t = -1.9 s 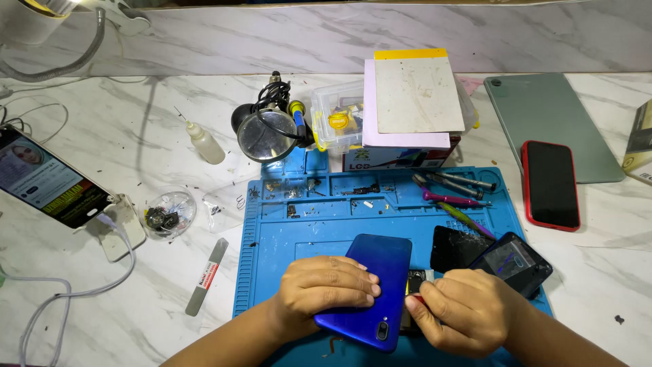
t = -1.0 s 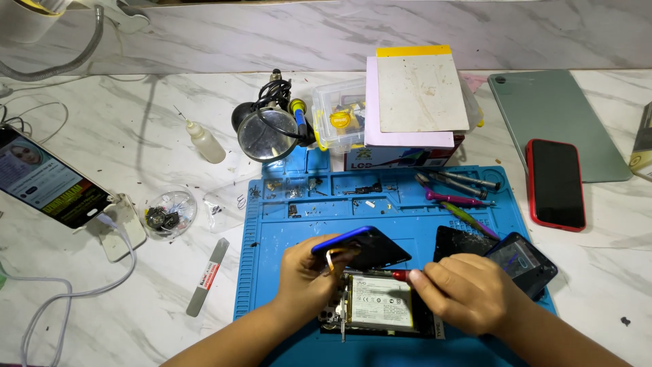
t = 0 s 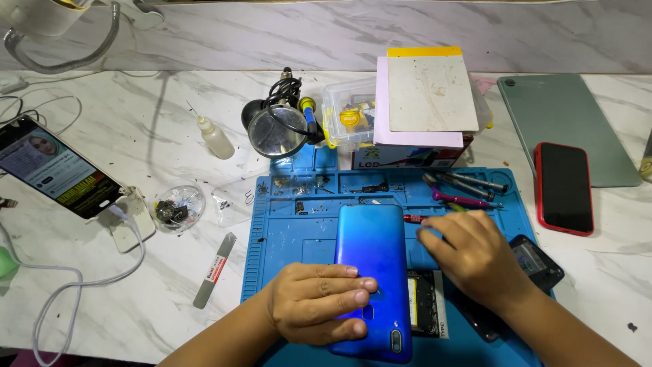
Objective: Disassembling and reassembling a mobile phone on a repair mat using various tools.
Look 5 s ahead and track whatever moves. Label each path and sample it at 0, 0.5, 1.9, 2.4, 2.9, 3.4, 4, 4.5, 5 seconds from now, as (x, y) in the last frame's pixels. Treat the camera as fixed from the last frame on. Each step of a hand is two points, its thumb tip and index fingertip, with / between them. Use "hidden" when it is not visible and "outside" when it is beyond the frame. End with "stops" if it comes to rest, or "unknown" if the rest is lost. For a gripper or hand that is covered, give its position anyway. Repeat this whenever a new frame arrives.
blue phone back cover with gray interior: (371, 282) (383, 281) (310, 236) (305, 238) (297, 227) stops
fingerprint sensor with orange flex cable: (363, 303) (374, 294) (429, 250) (419, 252) (403, 259) (389, 274) (390, 274) (381, 291) (381, 290)
left hand: (366, 325)/(364, 297) (383, 293)/(379, 279) (306, 199)/(311, 176) (300, 203)/(302, 180) (379, 275)/(381, 256) (379, 278)/(381, 275) (360, 260)/(363, 245) (345, 253)/(353, 248) (343, 265)/(347, 268)
right hand: (431, 240)/(422, 236) (406, 308)/(405, 282) (430, 264)/(426, 255) (422, 256)/(421, 254) (405, 267)/(403, 267) (395, 278)/(397, 284) (399, 273)/(399, 274) (386, 289)/(383, 290) (383, 287)/(383, 285)

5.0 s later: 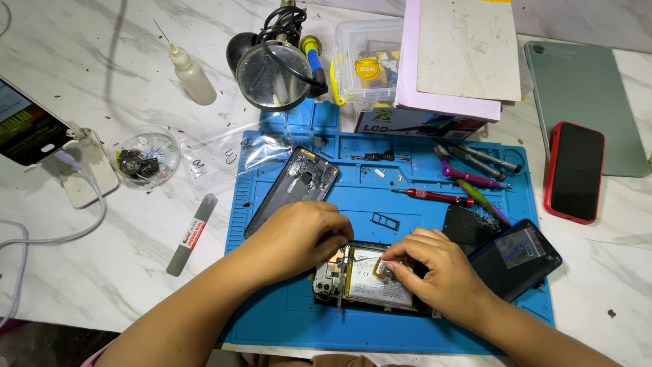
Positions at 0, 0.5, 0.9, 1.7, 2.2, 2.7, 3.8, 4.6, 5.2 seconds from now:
fingerprint sensor with orange flex cable: (383, 268) (383, 266) (389, 261) (385, 262) (372, 221) (368, 218) (361, 224) (378, 249) (385, 256)
blue-purple phone back cover with black interior: (511, 263) (511, 263) (511, 263) (496, 268) (492, 265) (492, 269) (506, 262) (506, 236) (426, 231)
small clear bag of blue parts: (520, 248) (520, 248) (520, 248) (520, 248) (522, 241) (456, 212) stops
left hand: (344, 239)/(348, 242) (354, 231)/(359, 232) (396, 283)/(386, 288) (382, 267)/(380, 263) (369, 248)/(369, 223) (366, 228)/(369, 219) (357, 229)/(361, 227) (377, 258)/(368, 261) (385, 262)/(373, 270)
right hand: (386, 265)/(385, 262) (386, 261)/(388, 259) (393, 261)/(396, 257) (540, 264)/(543, 233) (531, 243)/(526, 238) (506, 229)/(511, 192) (544, 261)/(560, 232) (491, 261)/(512, 217) (455, 261)/(454, 202)

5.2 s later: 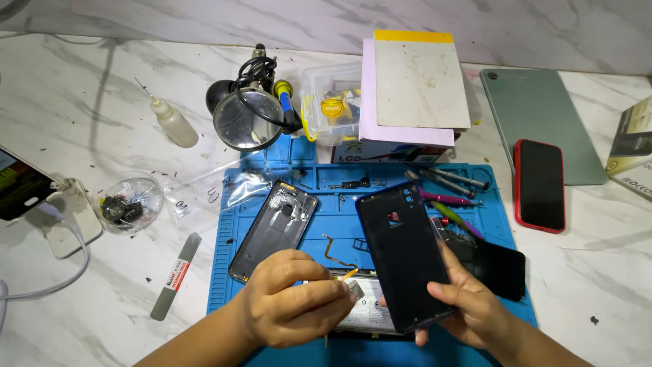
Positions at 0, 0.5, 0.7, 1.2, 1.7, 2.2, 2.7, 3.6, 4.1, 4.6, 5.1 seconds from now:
fingerprint sensor with orange flex cable: (351, 287) (356, 280) (350, 268) (351, 260) (357, 256) (398, 243) (389, 245) (390, 243) hidden hidden hidden
blue-purple phone back cover with black interior: (404, 257) (384, 277) (384, 276) (387, 266) (433, 236) (470, 231) (404, 259) stops
left hand: (352, 294)/(342, 302) (355, 285)/(351, 283) (344, 270)/(335, 264) (342, 261)/(337, 255) (350, 262)/(343, 251) (393, 252)/(385, 245) (377, 251)/(373, 241) (379, 255)/(378, 250) (381, 258)/(381, 242) (380, 259)/(383, 245) (389, 263)/(389, 254)
right hand: (428, 285)/(425, 227) (404, 312)/(395, 260) (404, 311)/(396, 258) (403, 312)/(402, 258) (433, 268)/(428, 222) (501, 273)/(433, 244) (393, 306)/(420, 251) (392, 313)/(418, 247) (396, 312)/(424, 244) (397, 316)/(425, 241) (404, 305)/(434, 239)

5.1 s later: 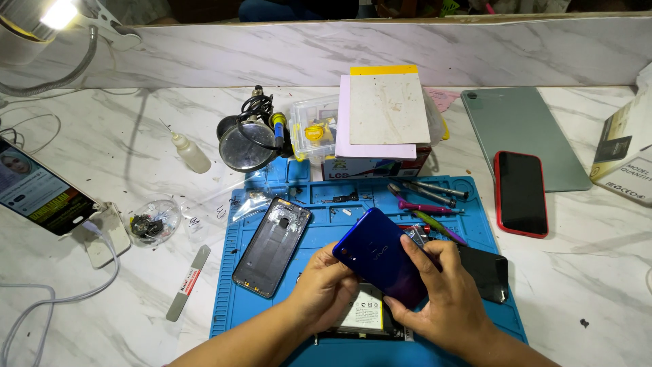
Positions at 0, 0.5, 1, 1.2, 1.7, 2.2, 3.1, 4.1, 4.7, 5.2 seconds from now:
fingerprint sensor with orange flex cable: hidden hidden hidden hidden hidden hidden hidden (383, 237) (342, 249) (304, 261)
blue-purple phone back cover with black interior: (382, 259) (389, 251) (391, 252) (390, 252) (398, 246) (399, 251) (387, 266) (399, 260) (348, 273) (318, 270)
left hand: (365, 259)/(365, 252) (336, 250)/(356, 249) (339, 256)/(360, 213) (340, 260)/(358, 215) (334, 249)/(361, 211) (331, 250)/(361, 213) (363, 258)/(358, 237) (344, 241)/(347, 222) (307, 257)/(308, 242) (295, 293)/(283, 289)
right hand: (389, 303)/(407, 238) (395, 295)/(418, 231) (395, 297)/(415, 232) (395, 298)/(415, 233) (396, 291)/(418, 223) (398, 293)/(413, 231) (396, 299)/(400, 256) (424, 273)/(386, 279) (386, 302)/(367, 264) (339, 282)/(327, 258)

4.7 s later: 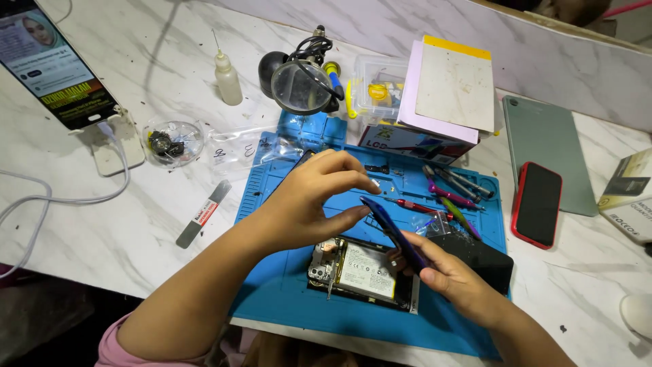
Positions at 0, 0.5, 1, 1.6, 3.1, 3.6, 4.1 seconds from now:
fingerprint sensor with orange flex cable: (388, 211) (353, 213) (346, 222) hidden (327, 271) (326, 268) (320, 261)
blue-purple phone back cover with black interior: (394, 234) (366, 225) (359, 230) (364, 240) (345, 285) stops
left hand: (366, 208)/(376, 193) (346, 241)/(333, 234) (347, 238)/(336, 243) (322, 212)/(331, 195) (306, 275)/(313, 278) stops
right hand: (423, 269)/(398, 232) (390, 240)/(362, 218) (381, 246)/(352, 225) (376, 273)/(371, 224) (335, 256)/(336, 258) (330, 246)/(339, 256) (328, 245)/(337, 255)

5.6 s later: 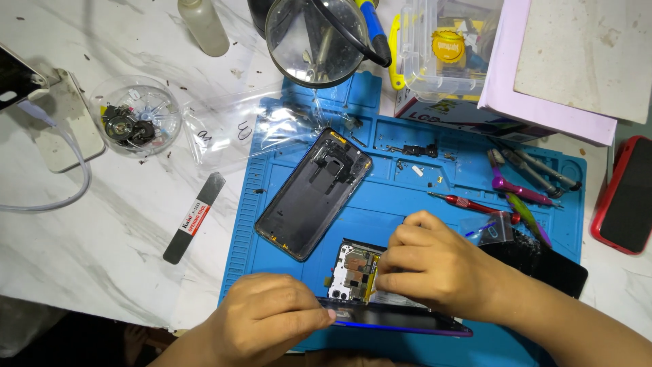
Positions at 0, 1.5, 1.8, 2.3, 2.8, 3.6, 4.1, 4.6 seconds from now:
fingerprint sensor with orange flex cable: (370, 285) (351, 266) (351, 265) (348, 276) (355, 266) (366, 273) (353, 273) (347, 266)
blue-purple phone back cover with black interior: (395, 319) (381, 315) (383, 316) (386, 315) (388, 314) (391, 317) (387, 315) (373, 313)
left hand: (329, 316)/(329, 316) (329, 311)/(345, 302) (331, 314)/(347, 302) (334, 323)/(346, 304) (333, 315)/(347, 303) (340, 314)/(349, 314) (335, 311)/(345, 308) (333, 307)/(342, 299)
right hand: (378, 280)/(386, 286) (364, 260)/(365, 252) (372, 256)/(363, 249) (360, 252)/(361, 250) (361, 256)/(354, 256) (388, 276)/(374, 270) (363, 261)/(371, 270) (365, 260)/(359, 256)

